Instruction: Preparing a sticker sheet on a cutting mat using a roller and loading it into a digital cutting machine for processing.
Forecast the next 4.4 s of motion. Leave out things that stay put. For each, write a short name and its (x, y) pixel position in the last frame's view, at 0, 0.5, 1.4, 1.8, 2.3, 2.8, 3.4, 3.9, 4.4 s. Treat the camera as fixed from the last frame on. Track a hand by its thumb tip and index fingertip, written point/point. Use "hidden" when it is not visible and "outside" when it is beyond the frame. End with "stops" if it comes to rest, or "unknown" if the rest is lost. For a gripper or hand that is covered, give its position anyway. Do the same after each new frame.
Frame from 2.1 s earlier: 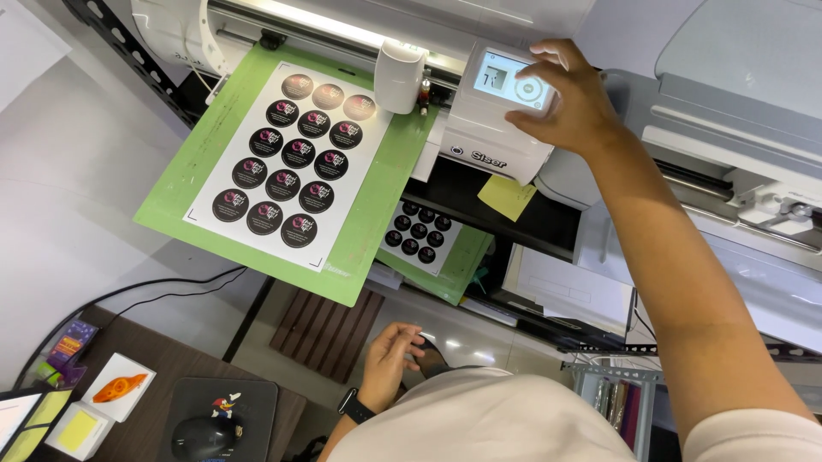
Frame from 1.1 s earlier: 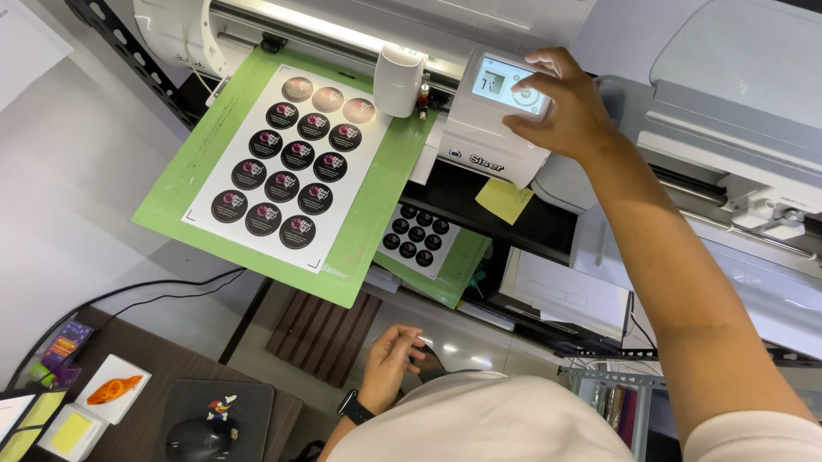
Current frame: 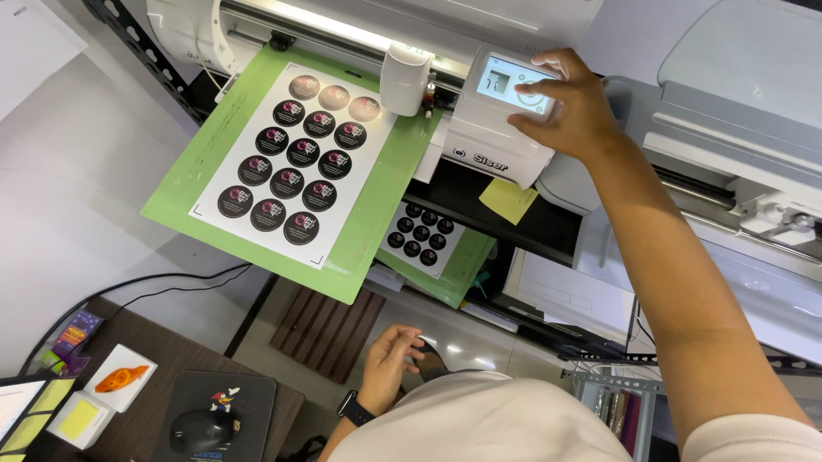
left hand: (410, 333)/(421, 335) (410, 334)/(421, 336) (415, 329)/(424, 332) (414, 328)/(423, 330) (413, 328)/(423, 330) (407, 327)/(416, 327) (410, 327)/(419, 328) (410, 328)/(419, 329) (287, 306)/(299, 297)
right hand: (510, 119)/(515, 91) (510, 117)/(517, 74) (511, 118)/(496, 83) (512, 117)/(495, 80) (513, 116)/(509, 42) (501, 114)/(516, 38) (501, 113)/(517, 38) (499, 115)/(514, 43) (501, 115)/(511, 52)

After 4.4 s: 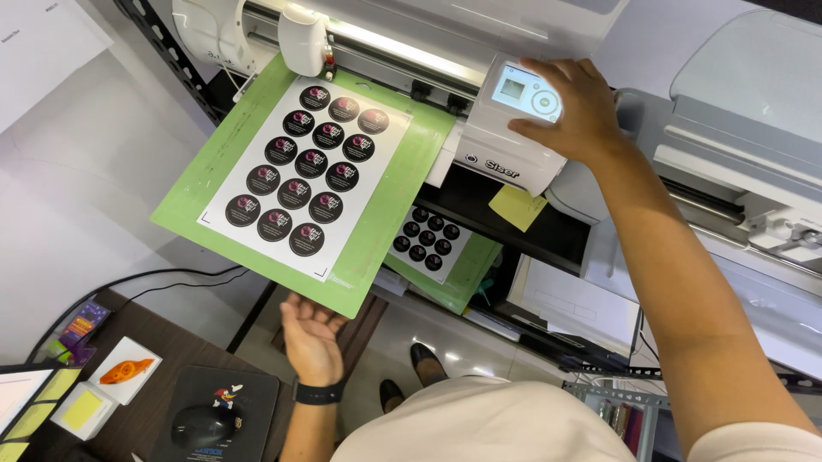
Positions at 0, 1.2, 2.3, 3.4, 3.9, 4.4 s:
left hand: (292, 307)/(303, 297) (306, 298)/(322, 309) (408, 326)/(417, 329) stops
right hand: (511, 124)/(523, 61) (513, 122)/(544, 77) (514, 118)/(549, 73) (512, 120)/(546, 77) (511, 120)/(536, 95) (512, 119)/(534, 99)

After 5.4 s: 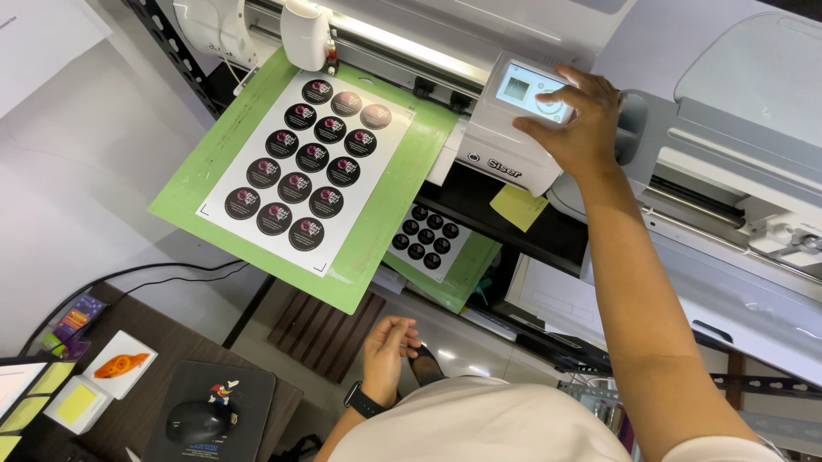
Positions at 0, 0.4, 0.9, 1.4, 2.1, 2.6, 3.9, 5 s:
left hand: (404, 323)/(414, 327) (403, 322)/(414, 326) (404, 322)/(414, 325) (404, 321)/(414, 325) (414, 324)/(423, 329) (409, 326)/(419, 329) (302, 247)/(262, 231) (297, 248)/(269, 230)
right hand: (516, 121)/(540, 103) (516, 122)/(554, 80) (516, 120)/(539, 101) (519, 124)/(518, 85) (513, 124)/(515, 89) (514, 125)/(525, 81) (515, 125)/(536, 67) outside

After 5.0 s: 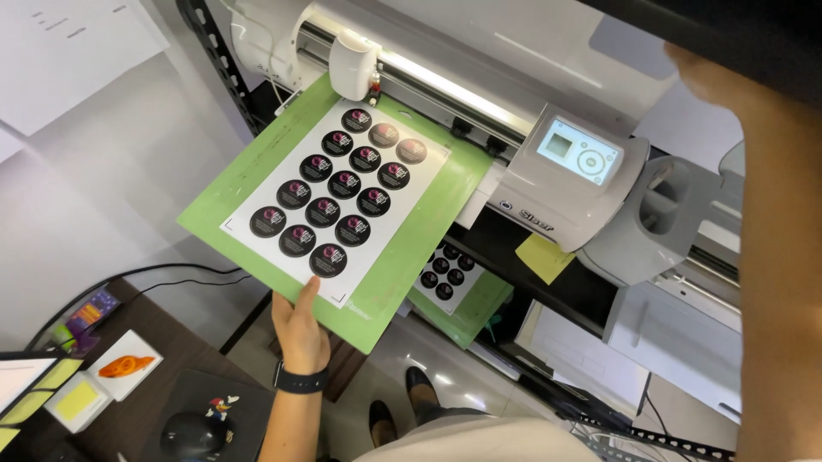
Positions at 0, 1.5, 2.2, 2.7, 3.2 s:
left hand: (316, 275)/(289, 252) (311, 303)/(299, 280) (316, 300)/(304, 279) (316, 302)/(308, 283) (315, 301)/(308, 285)
right hand: (659, 56)/(695, 40) (600, 141)/(557, 125) (597, 146)/(559, 126) (632, 157)/(586, 142) (588, 145)/(556, 126)

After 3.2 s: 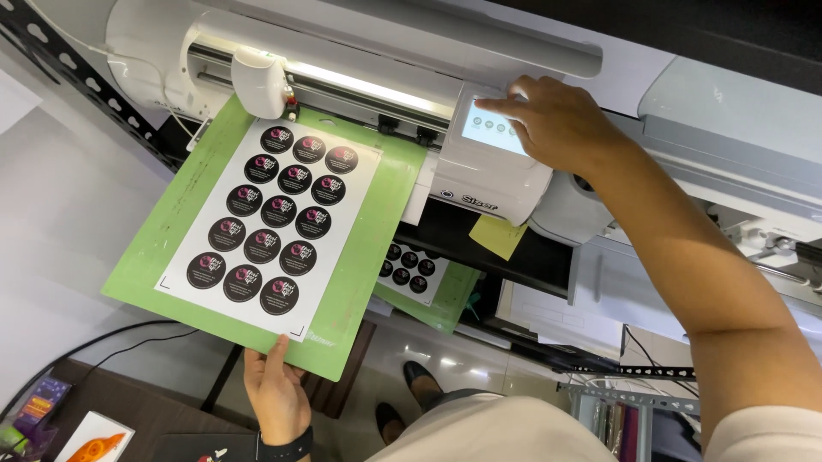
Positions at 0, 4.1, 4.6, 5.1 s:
green cutting mat with sticker sheet: (271, 226) (304, 225) (293, 216) (328, 134)
left hand: (279, 339)/(269, 323) (292, 147)/(226, 139) (283, 144)/(214, 126) (208, 305)/(155, 310)

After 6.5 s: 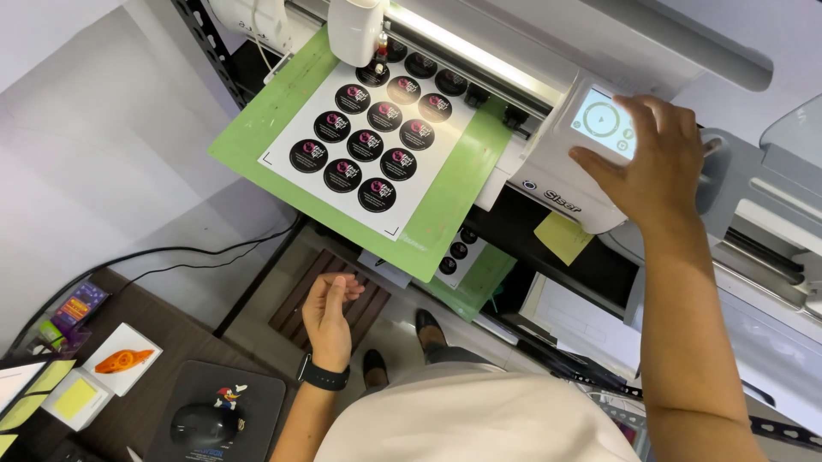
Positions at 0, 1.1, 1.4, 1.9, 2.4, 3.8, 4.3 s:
left hand: (338, 281)/(352, 282) (342, 283)/(355, 285) (341, 284)/(354, 285) (345, 281)/(359, 284) (348, 280)/(361, 283) (354, 280)/(367, 282) (358, 285)/(371, 289)
right hand: (576, 150)/(618, 102) (579, 151)/(612, 105) (578, 151)/(611, 100) (577, 152)/(608, 103) (575, 155)/(588, 116) (590, 159)/(618, 114) (591, 166)/(618, 131)

